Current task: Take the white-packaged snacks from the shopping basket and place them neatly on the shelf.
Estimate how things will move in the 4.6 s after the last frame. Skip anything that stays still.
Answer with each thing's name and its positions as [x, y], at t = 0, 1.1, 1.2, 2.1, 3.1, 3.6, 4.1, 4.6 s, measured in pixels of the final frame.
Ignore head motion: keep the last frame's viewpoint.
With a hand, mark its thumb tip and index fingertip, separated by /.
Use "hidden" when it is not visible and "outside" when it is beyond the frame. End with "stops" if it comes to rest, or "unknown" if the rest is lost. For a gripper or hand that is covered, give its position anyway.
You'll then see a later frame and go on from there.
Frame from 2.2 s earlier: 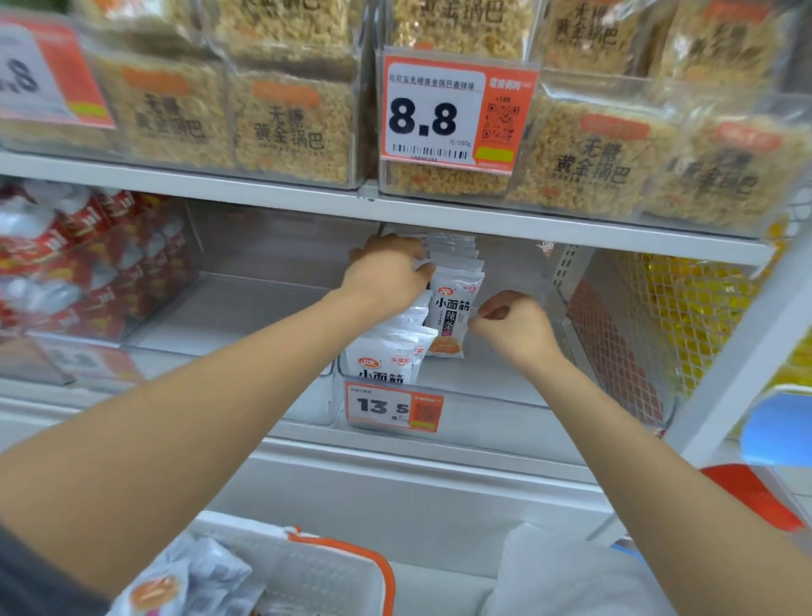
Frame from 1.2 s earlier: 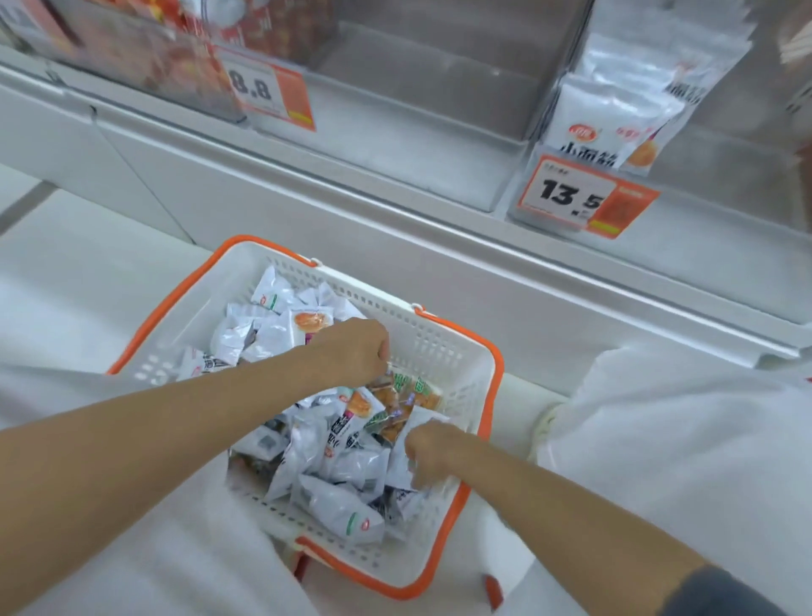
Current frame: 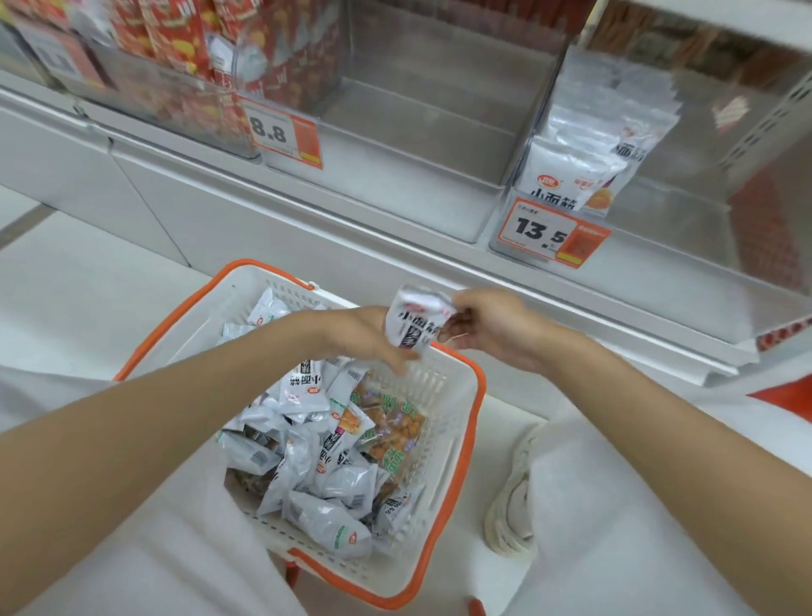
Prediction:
white snack packet: [416, 323] [622, 203] [707, 155] [630, 171] [616, 170] [622, 168] stops
left hand: [408, 380]/[427, 351] [585, 249]/[561, 230] [618, 186]/[583, 169] [629, 112]/[629, 117] [613, 106]/[630, 118] [608, 82]/[612, 83] [547, 169]/[557, 154] [567, 159]/[570, 129]
right hand: [449, 307]/[440, 318] [596, 216]/[595, 212] [667, 176]/[675, 171] [582, 209]/[596, 208] [571, 208]/[591, 197] [617, 224]/[621, 231] [574, 197]/[567, 196] [568, 211]/[559, 208]

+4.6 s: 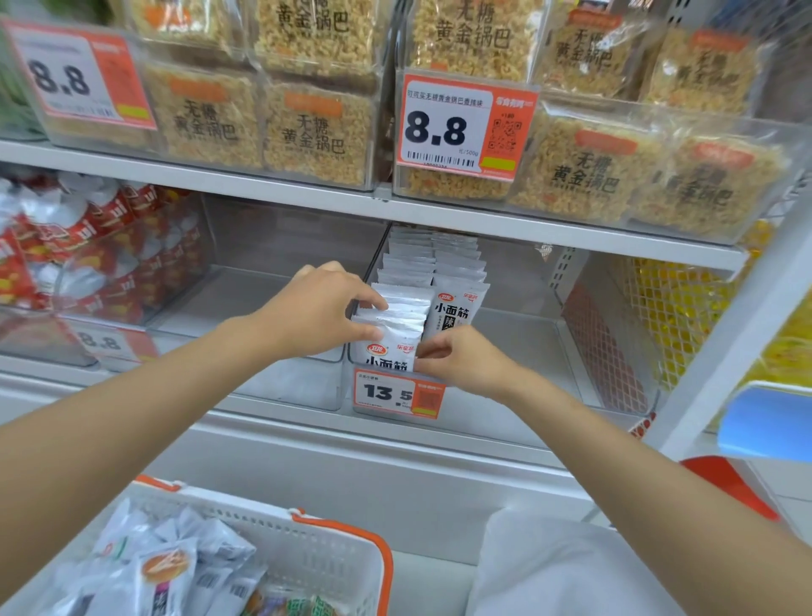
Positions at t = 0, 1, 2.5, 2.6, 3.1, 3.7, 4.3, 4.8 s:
white snack packet: hidden outside outside outside [259, 562] [315, 473] [505, 310] [453, 329]
left hand: [389, 329]/[390, 301] [261, 507]/[255, 511] outside outside [276, 530]/[287, 575] [330, 545]/[322, 515] [417, 318]/[409, 296] [443, 291]/[441, 284]
right hand: [413, 365]/[408, 361] [336, 507]/[326, 508] outside outside [299, 558]/[288, 547] [348, 403]/[332, 432] [505, 330]/[504, 306] [456, 346]/[464, 330]

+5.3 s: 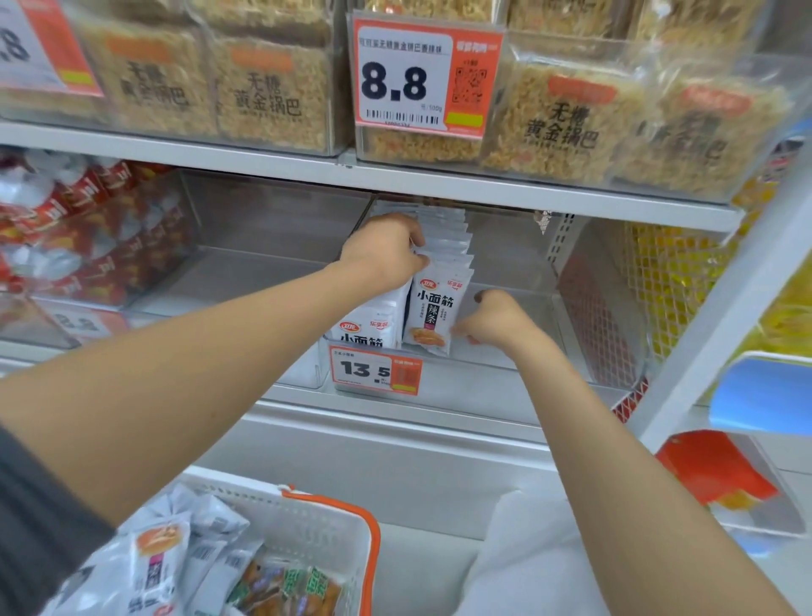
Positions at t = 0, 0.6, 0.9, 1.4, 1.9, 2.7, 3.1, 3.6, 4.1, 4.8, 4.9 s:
white snack packet: [156, 563] [156, 563] [156, 563] [156, 587] [188, 560] [255, 488] [262, 431] [337, 317] [441, 298] [431, 310] [430, 310]
left hand: [427, 254]/[420, 242] [252, 434]/[245, 434] [178, 523]/[177, 519] [151, 575]/[170, 503] [189, 556]/[160, 554] [235, 485]/[253, 504] [231, 444]/[264, 457] [319, 329]/[329, 329] [438, 262]/[438, 255] [419, 266]/[428, 265] [414, 265]/[427, 267]
right hand: [455, 334]/[474, 313] [316, 397]/[323, 396] [248, 511]/[241, 508] [266, 569]/[262, 562] [243, 529]/[272, 500] [275, 406]/[298, 451] [279, 343]/[307, 395] [356, 320]/[365, 289] [460, 299]/[463, 284] [444, 336]/[443, 322] [445, 340]/[444, 329]

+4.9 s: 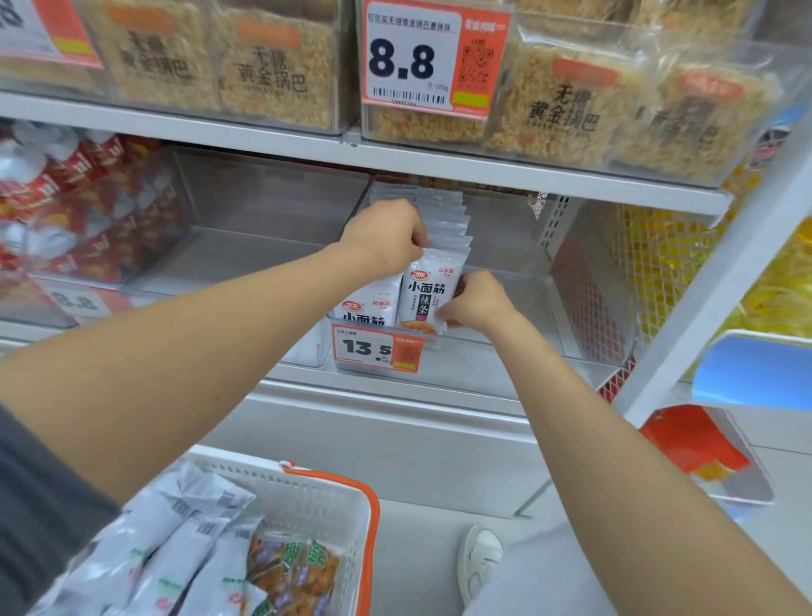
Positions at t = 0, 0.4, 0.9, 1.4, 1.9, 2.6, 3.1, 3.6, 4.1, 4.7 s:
white snack packet: hidden hidden hidden hidden [108, 559] [216, 478] [219, 431] [382, 282] [437, 290] [432, 302]
left hand: [414, 247]/[426, 248] [409, 238]/[411, 234] [238, 440]/[231, 439] [132, 611]/[136, 547] [86, 608]/[157, 553] [214, 399]/[220, 424] [207, 357]/[204, 394] [370, 254]/[366, 247] [439, 273]/[414, 264] [408, 254]/[416, 252]
right hand: [443, 321]/[442, 310] [463, 299]/[466, 287] [301, 451]/[290, 444] [285, 571]/[278, 563] [280, 571]/[270, 565] [185, 458]/[199, 490] [216, 509]/[216, 452] [391, 308]/[383, 288] [443, 317]/[446, 319] [438, 322]/[454, 327]

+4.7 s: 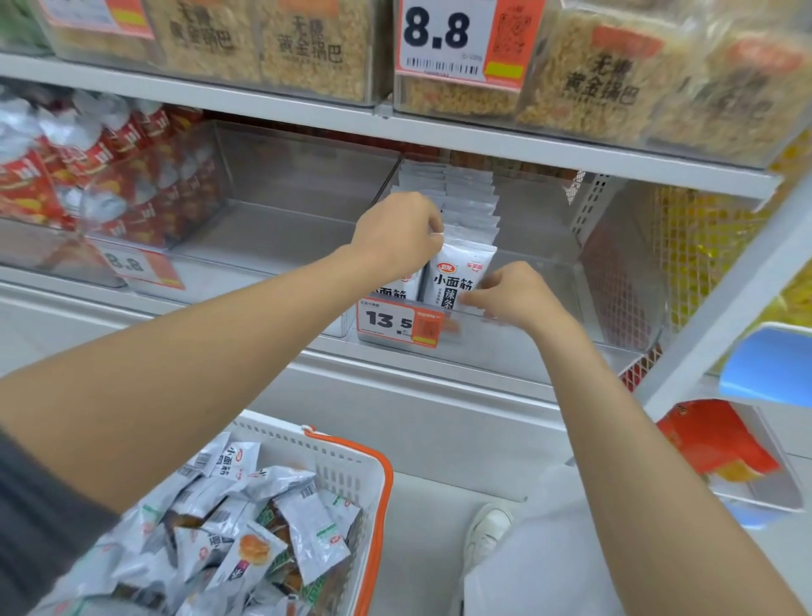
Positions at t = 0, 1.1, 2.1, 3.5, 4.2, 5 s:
white snack packet: [311, 530] [300, 527] [296, 421] [452, 287] [454, 293] [461, 289]
left hand: [433, 230]/[441, 229] [229, 501]/[229, 495] [302, 460]/[307, 447] [429, 243]/[436, 233] [441, 242]/[446, 240] [305, 415]/[297, 414]
right hand: [460, 300]/[476, 306] [328, 578]/[318, 522] [303, 382]/[312, 404] [473, 279]/[481, 279] [479, 278]/[485, 279] [315, 399]/[308, 389]

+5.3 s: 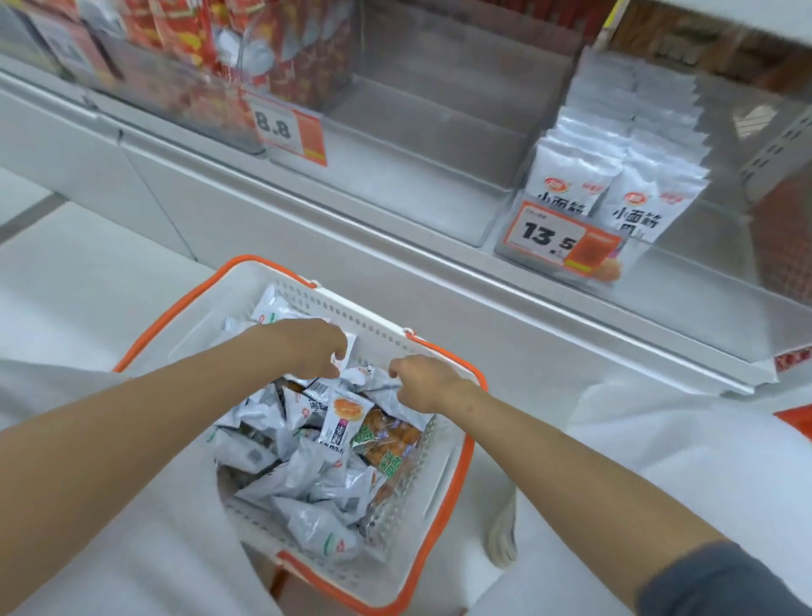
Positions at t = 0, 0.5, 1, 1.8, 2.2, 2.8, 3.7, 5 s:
white snack packet: [367, 377] [344, 384] [397, 311] [499, 296] [559, 257] [712, 168] [642, 227] [627, 222]
left hand: [339, 370]/[340, 357] [318, 373]/[321, 359] [392, 367]/[374, 303] [485, 328]/[495, 335] [526, 315]/[529, 281] [696, 177]/[700, 133] [653, 212]/[634, 185] [661, 188]/[650, 118]
right hand: [405, 388]/[396, 375] [379, 401]/[357, 388] [430, 274]/[414, 285] [528, 177]/[556, 249] [564, 249]/[578, 237] [723, 185]/[786, 126] [654, 229]/[662, 225] [713, 155]/[607, 246]

